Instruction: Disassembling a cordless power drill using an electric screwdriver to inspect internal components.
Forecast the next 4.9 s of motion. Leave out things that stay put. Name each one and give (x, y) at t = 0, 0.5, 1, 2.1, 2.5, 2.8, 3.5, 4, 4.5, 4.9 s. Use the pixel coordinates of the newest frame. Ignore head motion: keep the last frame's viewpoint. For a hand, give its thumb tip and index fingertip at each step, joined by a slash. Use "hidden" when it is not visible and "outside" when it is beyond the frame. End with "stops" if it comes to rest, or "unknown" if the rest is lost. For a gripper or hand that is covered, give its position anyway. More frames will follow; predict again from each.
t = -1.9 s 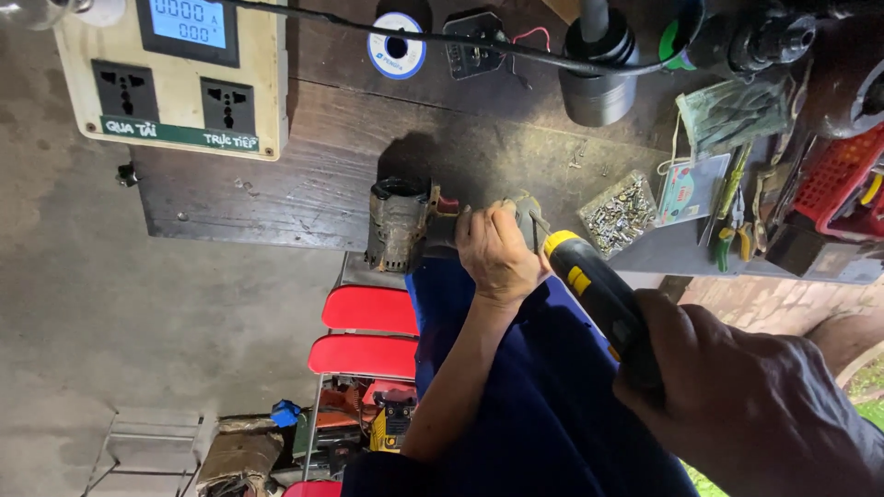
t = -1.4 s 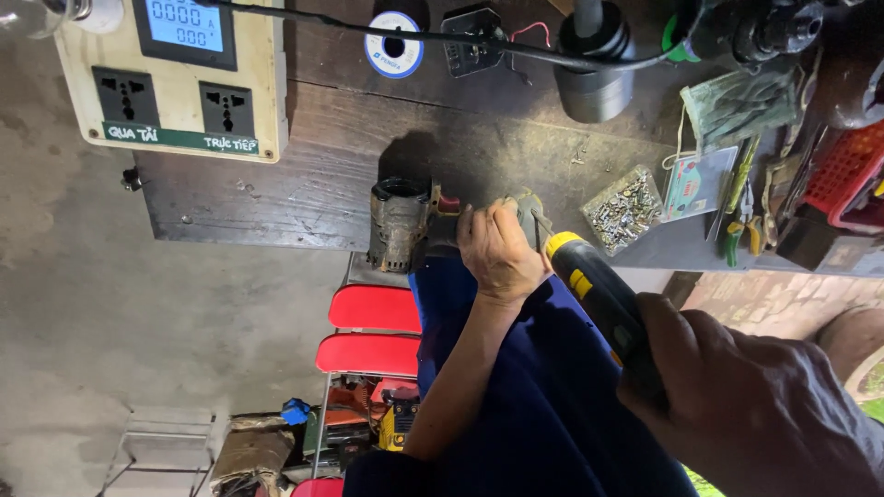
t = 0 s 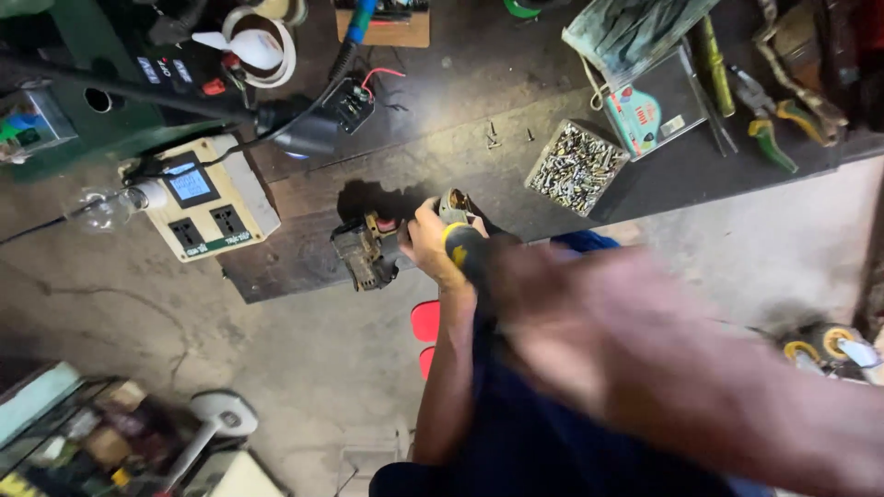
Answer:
worn yellow and grey cordless drill: (395, 244) (409, 248) (487, 233) (447, 231) (448, 239) (453, 235) (453, 226) (455, 231) (487, 246) (475, 252)
black and yellow electric screwdriver: (472, 257) hidden hidden (754, 87) stops
left hand: (470, 222)/(440, 205) (414, 244)/(397, 226) (435, 238)/(458, 209) (420, 208)/(446, 202) (436, 215)/(445, 206) (437, 209)/(456, 201) (428, 195)/(451, 186) (438, 208)/(460, 198) (432, 235)/(471, 212) (416, 240)/(459, 221)

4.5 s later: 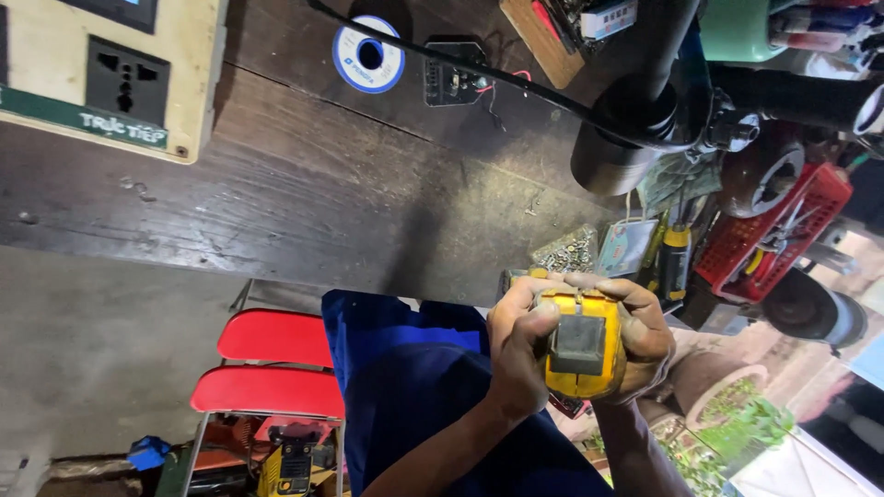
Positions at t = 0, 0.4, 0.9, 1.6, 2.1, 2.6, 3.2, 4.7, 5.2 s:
worn yellow and grey cordless drill: (579, 341) (575, 346) (576, 345) (581, 350) (579, 351) (568, 348) (521, 306) (546, 303) (563, 306)
left hand: (547, 310)/(573, 298) (540, 313)/(569, 305) (545, 317)/(571, 311) (554, 332)/(578, 318) (552, 332)/(575, 317) (536, 323)/(568, 311) (563, 338)/(546, 293) (582, 337)/(560, 295) (585, 341)/(561, 297)
right hand: (610, 317)/(599, 292) (614, 325)/(594, 294) (612, 330)/(602, 294) (629, 333)/(631, 304) (627, 335)/(627, 304) (611, 333)/(612, 301) (588, 296)/(552, 287) (597, 268)/(589, 308) (596, 273)/(578, 284)

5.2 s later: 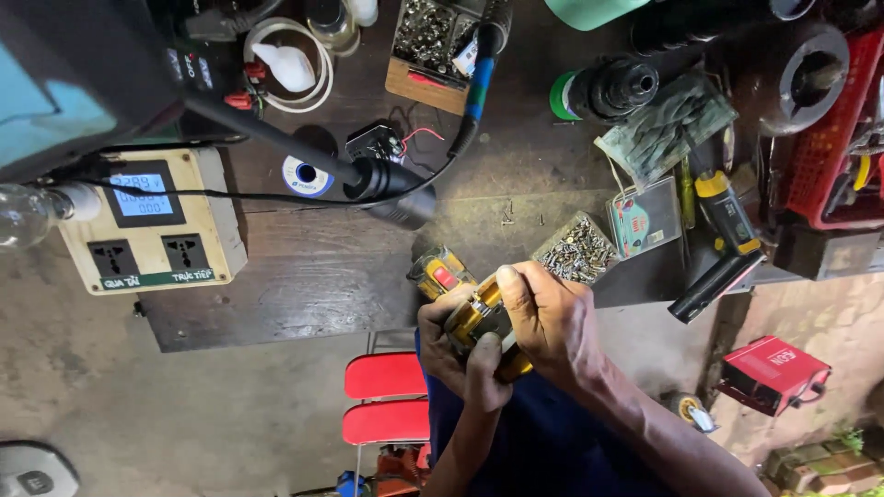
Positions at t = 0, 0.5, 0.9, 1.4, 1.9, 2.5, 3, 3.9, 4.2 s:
worn yellow and grey cordless drill: (477, 312) (482, 311) (483, 312) (483, 313) (478, 317) (493, 311) (497, 314) (501, 312) (503, 310)
left hand: (485, 340)/(468, 306) (496, 327)/(464, 293) (498, 328)/(465, 293) (493, 329)/(463, 290) (487, 334)/(461, 298) (426, 308)/(480, 270) (438, 306)/(492, 271) (442, 305)/(496, 270) (446, 302)/(495, 269)
right hand: (507, 274)/(506, 286) (514, 267)/(512, 285) (516, 265)/(512, 284) (509, 271)/(503, 289) (505, 274)/(500, 293) (548, 250)/(519, 241) (546, 246)/(521, 237) (552, 242)/(528, 233) (554, 242)/(531, 231)

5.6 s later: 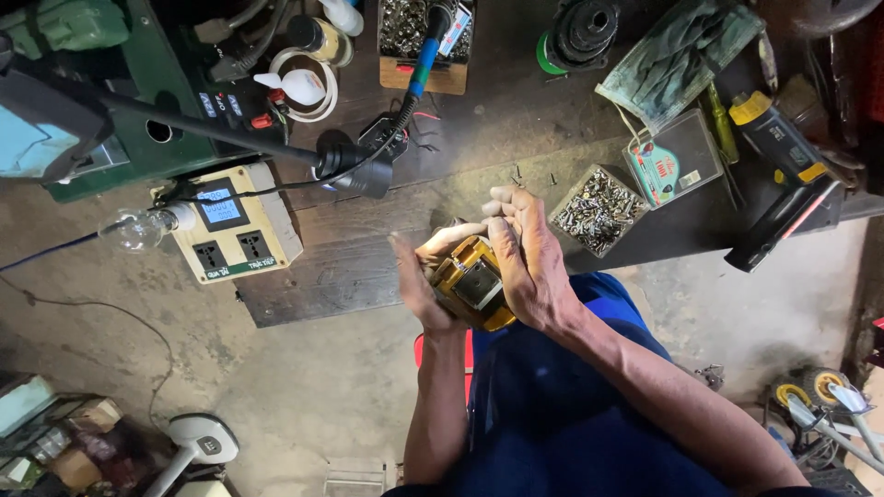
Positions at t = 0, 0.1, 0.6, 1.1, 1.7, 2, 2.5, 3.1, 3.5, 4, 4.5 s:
worn yellow and grey cordless drill: (474, 282) (474, 282) (478, 280) (485, 273) (413, 267) stops
left hand: (391, 237)/(482, 221) (390, 236)/(484, 220) (398, 236)/(489, 217) (405, 220)/(506, 210) (483, 206)/(480, 234) (442, 233)/(452, 234) (444, 311)/(451, 313) (427, 318)/(436, 319) (428, 318)/(436, 319) (479, 295)/(479, 290) (495, 217)/(491, 211)
right hand: (502, 223)/(497, 197) (505, 222)/(491, 202) (538, 212)/(493, 196) (543, 204)/(499, 195) (557, 193)/(560, 185) (522, 204)/(538, 168) (512, 188)/(510, 179) (524, 184)/(528, 185) (539, 176)/(542, 170) (593, 206)/(588, 193) (579, 198)/(582, 191)

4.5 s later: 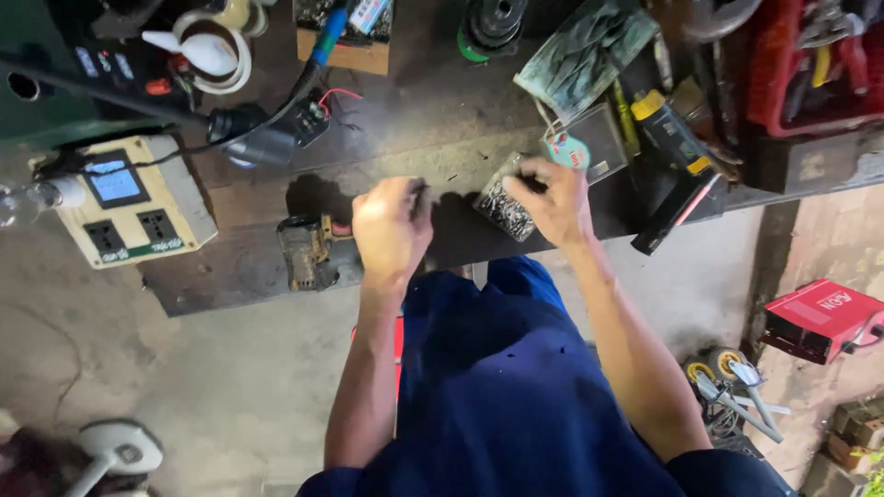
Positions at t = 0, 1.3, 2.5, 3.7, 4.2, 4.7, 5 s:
worn yellow and grey cordless drill: (331, 250) (372, 215) (384, 208) (380, 200) stops
left hand: (422, 198)/(418, 192) (411, 237)/(379, 220) (408, 244)/(386, 222) (442, 231)/(445, 224) (434, 215)/(434, 211) (420, 226)/(415, 214) (429, 223)/(425, 208)
right hand: (503, 181)/(505, 175) (465, 162)/(461, 153) (473, 186)/(464, 192) (446, 234)/(452, 199) (510, 184)/(504, 181) (458, 177)/(466, 184) (450, 187)/(448, 184)

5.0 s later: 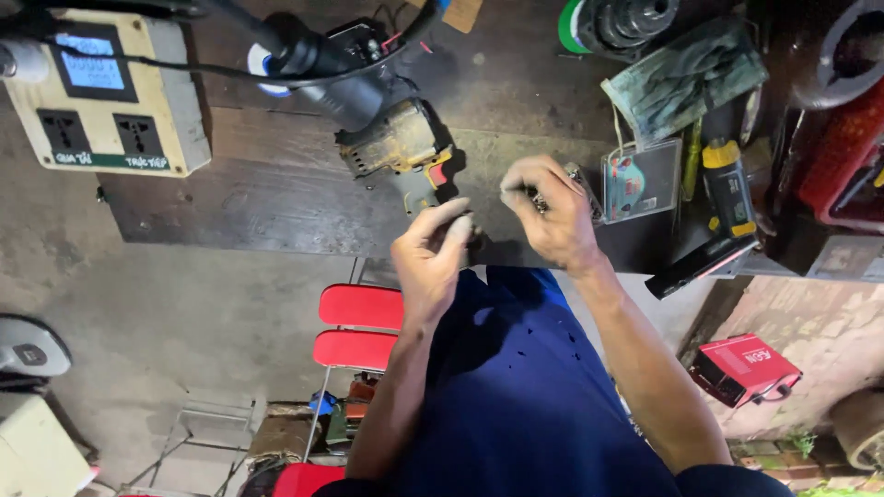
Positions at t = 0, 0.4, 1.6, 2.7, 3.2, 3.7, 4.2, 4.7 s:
worn yellow and grey cordless drill: (412, 170) (412, 170) (412, 170) (412, 170) (415, 184) (415, 182) (438, 205) (440, 200)
black and yellow electric screwdriver: (728, 202) (728, 202) (728, 202) (728, 202) (728, 202) (743, 201) (734, 311) (570, 289)
small dark screw: (506, 193) (502, 212) (500, 96) stops
left hand: (466, 220)/(466, 202) (499, 220)/(502, 201) (423, 275)/(418, 265) (422, 272)/(410, 254) (449, 269)/(413, 233) (441, 237)/(395, 205) (429, 250)/(422, 190) (431, 236)/(422, 195)
right hand: (501, 187)/(502, 183) (504, 210)/(508, 207) (534, 171)/(531, 170) (572, 218)/(568, 209) (715, 223)/(740, 221) (716, 240)/(756, 236) (732, 368)/(759, 306) (578, 336)/(601, 281)

